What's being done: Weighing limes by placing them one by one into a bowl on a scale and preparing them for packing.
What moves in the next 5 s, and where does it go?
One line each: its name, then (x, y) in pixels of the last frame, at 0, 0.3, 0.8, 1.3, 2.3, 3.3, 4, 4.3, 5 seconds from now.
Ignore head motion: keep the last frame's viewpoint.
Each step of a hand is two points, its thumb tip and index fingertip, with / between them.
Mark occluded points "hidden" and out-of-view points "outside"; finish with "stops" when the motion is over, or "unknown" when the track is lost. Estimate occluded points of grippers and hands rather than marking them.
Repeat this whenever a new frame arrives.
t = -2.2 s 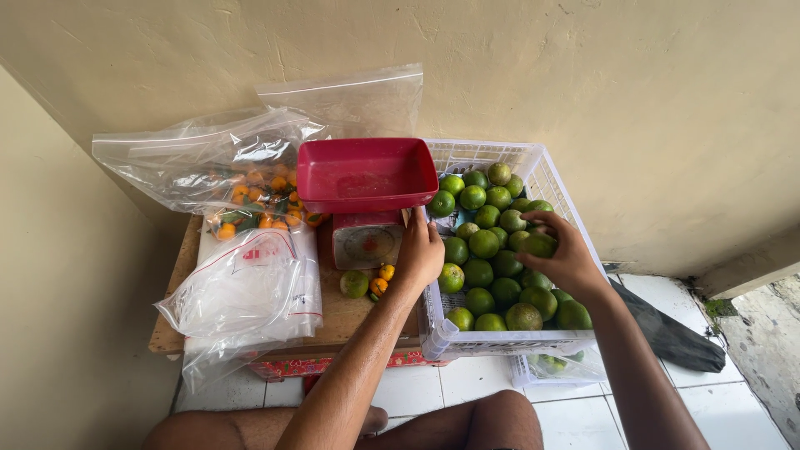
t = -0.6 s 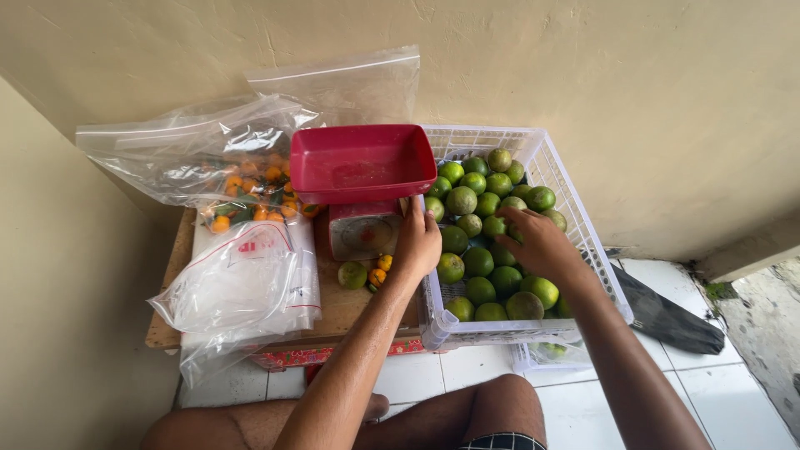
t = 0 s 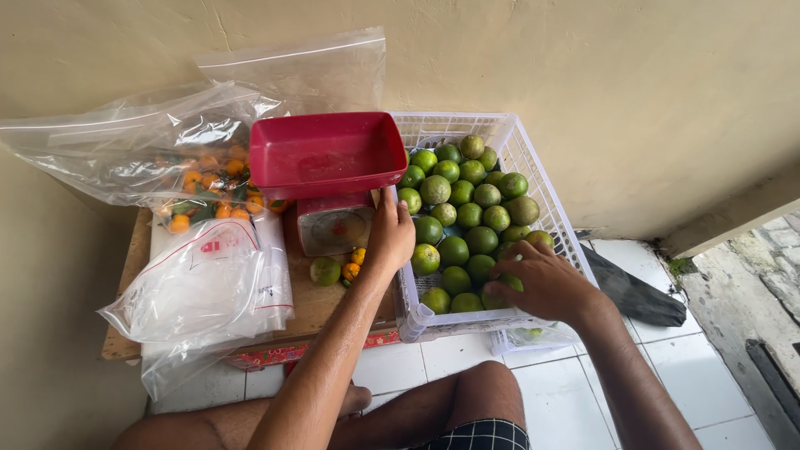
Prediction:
yellow-green lime: (502, 291) (495, 281) (510, 264) (473, 222) (364, 146) stops
mottled green lime: (444, 215) (444, 215) (444, 215) (444, 215) (444, 215) (444, 215) (448, 215) (445, 219) (398, 146)
pale green lime: (486, 195) (486, 195) (486, 195) (482, 184) (471, 157) hidden (490, 196) stops
left hand: (403, 200)/(387, 172) (403, 201)/(388, 171) (305, 320)/(308, 304) (293, 321)/(295, 314) (290, 312)/(295, 311) stops
right hand: (481, 294)/(490, 279) (482, 287)/(490, 270) (495, 276)/(501, 246) (469, 237)/(468, 194) (445, 150)/(439, 133) (479, 210)/(495, 192) (451, 226)/(444, 201) (442, 229)/(446, 203) (400, 160)/(399, 134)

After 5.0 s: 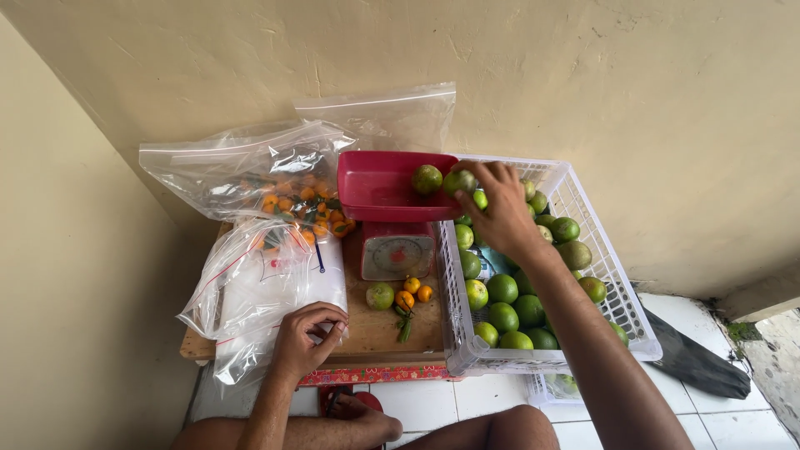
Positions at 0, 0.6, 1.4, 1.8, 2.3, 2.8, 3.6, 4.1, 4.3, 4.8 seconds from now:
mottled green lime: (459, 183) (407, 177) stops
right hand: (458, 194)/(458, 171) (463, 205)/(459, 176) (452, 193)/(463, 162) (453, 196)/(465, 165) (452, 198)/(464, 166) (452, 197)/(464, 166) (535, 215)/(537, 198) (529, 244)/(536, 222) stops

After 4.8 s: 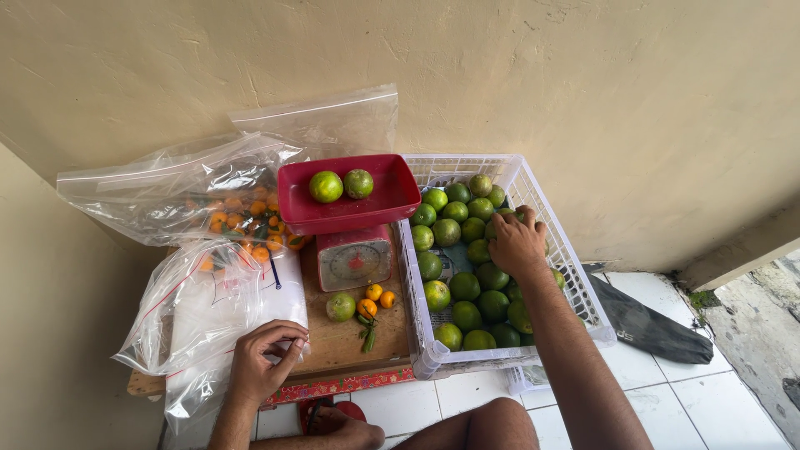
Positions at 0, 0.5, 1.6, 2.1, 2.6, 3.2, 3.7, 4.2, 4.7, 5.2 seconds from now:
bright lime with pale patch: (436, 295) (436, 295) (436, 295) (436, 295) hidden hidden hidden (441, 238) (300, 177) (303, 194)
left hand: (300, 339)/(306, 344) (300, 339)/(306, 344) (300, 340)/(306, 343) (386, 323)/(387, 315) (444, 284)/(443, 279) (446, 285)/(443, 288) (444, 279)/(441, 266) (454, 254)/(434, 219) (303, 196)/(295, 165) (309, 212)/(296, 181)
right hand: (494, 244)/(495, 221) (494, 244)/(494, 216) (490, 231)/(499, 203) (481, 239)/(482, 209) (484, 241)/(482, 208) (482, 242)/(480, 209) (480, 243)/(479, 210) (479, 242)/(479, 211) (472, 242)/(473, 212) (471, 242)/(472, 213)

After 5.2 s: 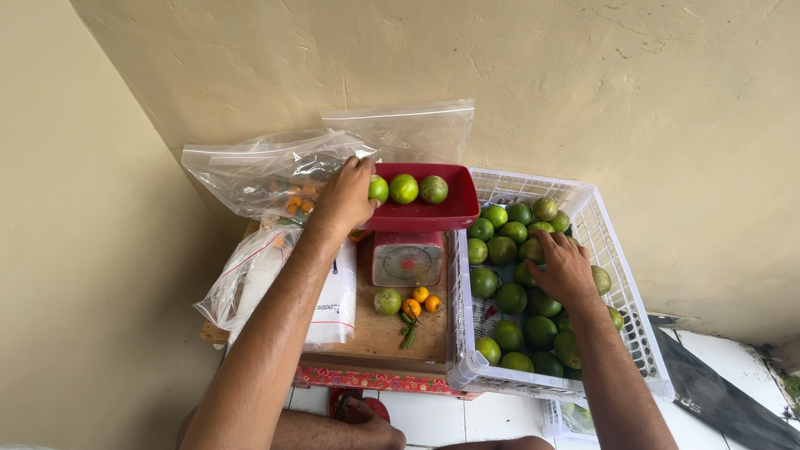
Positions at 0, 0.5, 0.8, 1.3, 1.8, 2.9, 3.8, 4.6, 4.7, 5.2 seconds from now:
pale green lime: (532, 250) (532, 250) (532, 250) (529, 248) (533, 249) (534, 248) (448, 214) stops
left hand: (378, 206)/(372, 176) (378, 202)/(372, 176) (372, 200)/(370, 177) (414, 220)/(415, 196) (398, 236)/(411, 223) (354, 299)/(358, 280) (344, 297)/(348, 293) stops
right hand: (529, 263)/(534, 233) (528, 264)/(533, 233) (527, 263)/(532, 233) (527, 262)/(531, 232) (527, 262)/(531, 232) (527, 263)/(534, 228) (449, 213)/(453, 198) (385, 248)/(396, 169) (385, 241)/(399, 160) (526, 209)/(523, 191)

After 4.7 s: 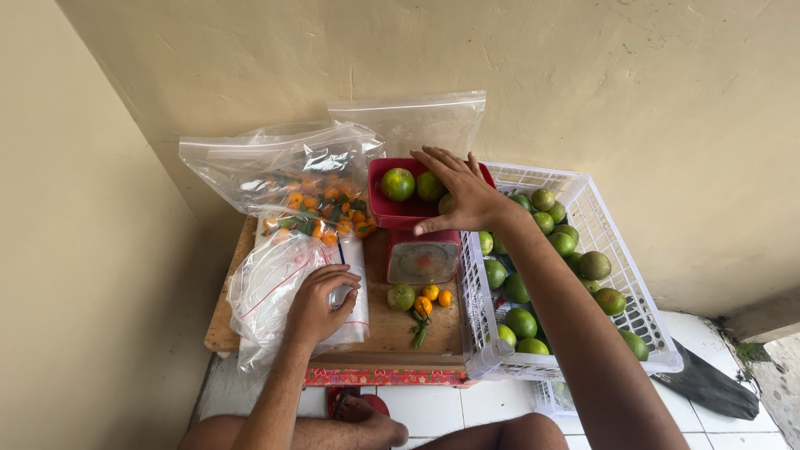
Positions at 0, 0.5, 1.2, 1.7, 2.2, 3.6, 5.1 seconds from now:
olive-green lime: hidden hidden hidden (551, 267) (548, 264) (530, 188) (479, 198)
left hand: (352, 293)/(357, 291) (353, 292)/(356, 291) (354, 291)/(357, 292) (371, 285)/(364, 284) (517, 280)/(520, 264) (429, 305)/(429, 287) (372, 290)/(373, 289)
right hand: (407, 235)/(412, 152) (542, 199)/(534, 182) (542, 257)/(540, 242) (573, 245)/(570, 235) (557, 254)/(568, 254) (527, 199)/(540, 173) (576, 286)/(583, 254)

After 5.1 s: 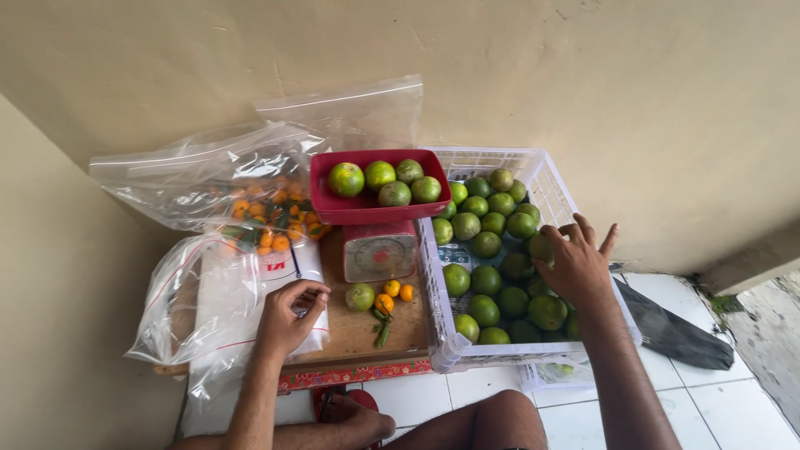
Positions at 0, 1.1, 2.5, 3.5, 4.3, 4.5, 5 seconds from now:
brownish-green lime: (541, 246) (396, 198) stops
dark green lime: (485, 280) (485, 280) (485, 280) (489, 258) (349, 175) (329, 198) (331, 196)
left hand: (324, 295)/(327, 294) (316, 295)/(322, 296) (439, 282)/(441, 281) (493, 271)/(493, 232) (346, 202)/(354, 154) (318, 214)/(332, 187) (324, 177)/(333, 159)
right hand: (539, 266)/(543, 233) (384, 202)/(377, 179) (492, 262)/(491, 229) (500, 231)/(489, 232) (493, 251)/(484, 248) stops

